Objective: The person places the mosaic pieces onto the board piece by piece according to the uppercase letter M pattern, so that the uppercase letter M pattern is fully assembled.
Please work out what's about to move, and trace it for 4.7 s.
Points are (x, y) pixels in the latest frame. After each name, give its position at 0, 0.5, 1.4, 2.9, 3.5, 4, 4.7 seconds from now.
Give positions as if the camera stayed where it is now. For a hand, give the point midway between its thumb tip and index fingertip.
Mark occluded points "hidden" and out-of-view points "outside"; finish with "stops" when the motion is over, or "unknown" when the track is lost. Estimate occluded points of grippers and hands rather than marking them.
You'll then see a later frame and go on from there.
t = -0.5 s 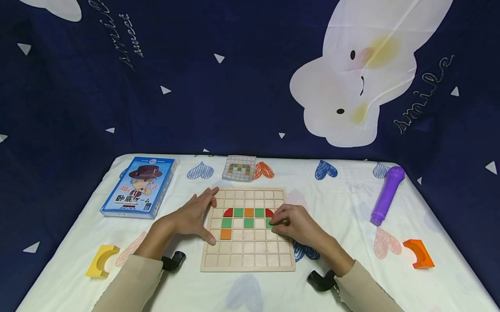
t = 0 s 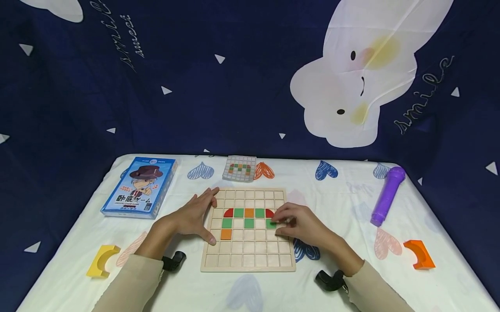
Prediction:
orange square mosaic tile: hidden hidden (317, 236) (313, 229) (290, 234) (276, 234) (271, 235)
right hand: (269, 229) (286, 229) (308, 238) (305, 233) (283, 237) (270, 239) (265, 240)

